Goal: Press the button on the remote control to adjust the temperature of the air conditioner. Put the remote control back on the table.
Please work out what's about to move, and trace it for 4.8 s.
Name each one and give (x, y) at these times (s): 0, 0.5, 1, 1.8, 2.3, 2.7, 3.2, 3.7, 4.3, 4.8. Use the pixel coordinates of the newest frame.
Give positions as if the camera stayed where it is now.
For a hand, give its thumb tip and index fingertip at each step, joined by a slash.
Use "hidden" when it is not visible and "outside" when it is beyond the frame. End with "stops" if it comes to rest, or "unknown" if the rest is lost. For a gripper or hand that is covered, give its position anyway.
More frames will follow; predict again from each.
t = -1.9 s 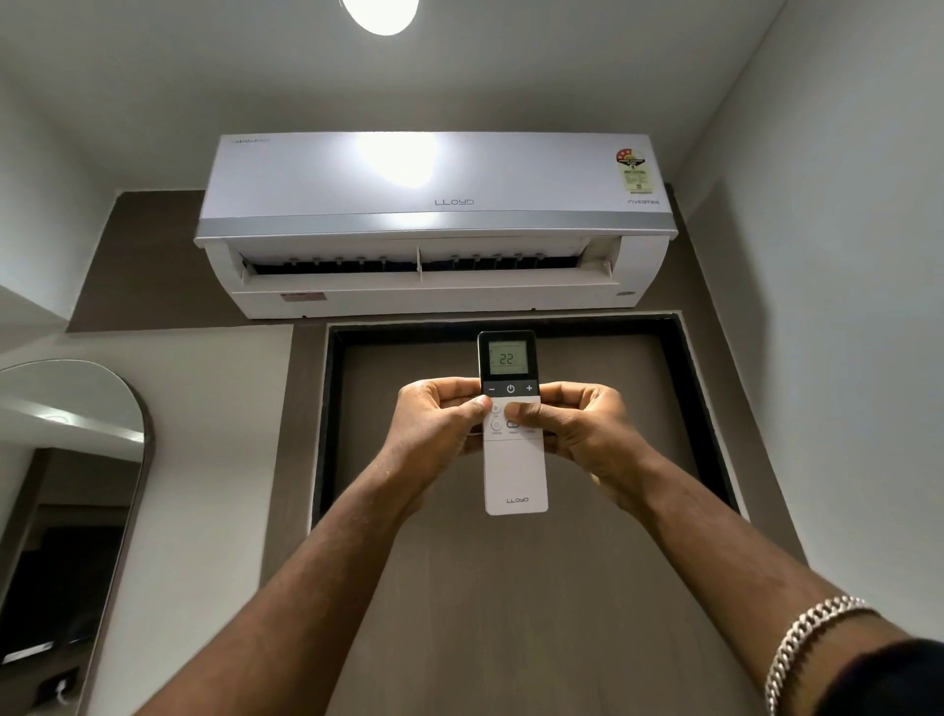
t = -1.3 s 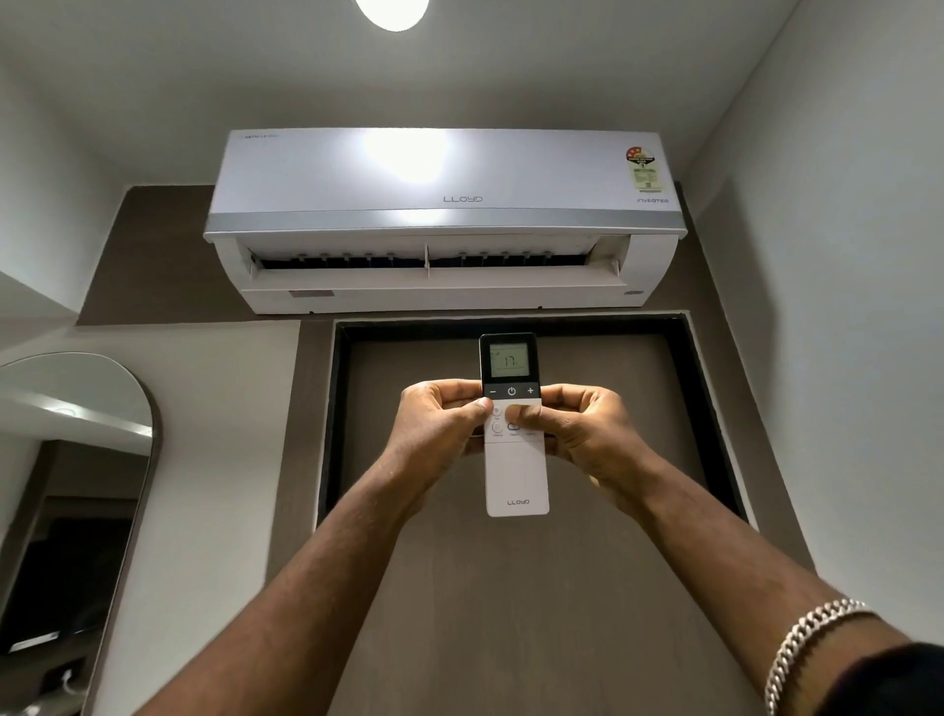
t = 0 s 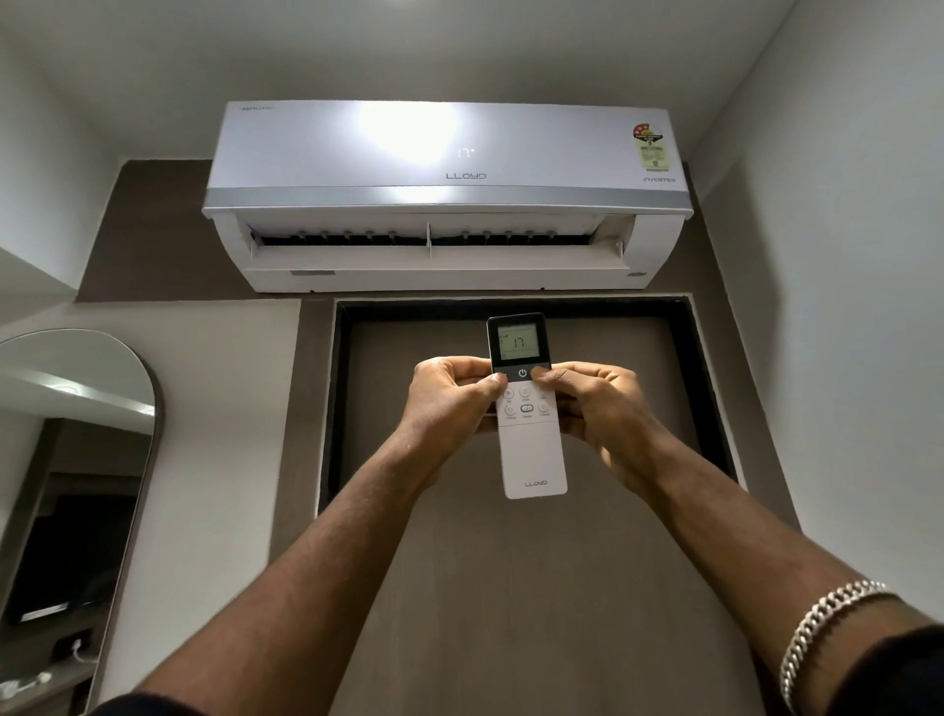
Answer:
white remote control with black display: (527, 404) (523, 406) (516, 407) (515, 414) (514, 415) (514, 418) (518, 435) outside hidden hidden
left hand: (506, 372)/(504, 370) (503, 372)/(502, 371) (497, 377)/(495, 372) (499, 382)/(495, 375) (495, 385)/(494, 379) (498, 386)/(494, 380) (503, 412)/(498, 407) outside unknown
right hand: (541, 370)/(531, 386) (536, 374)/(526, 387) (529, 376)/(522, 389) (528, 382)/(521, 394) (527, 386)/(518, 395) (528, 388)/(520, 399) (534, 413)/(526, 424) outside unknown

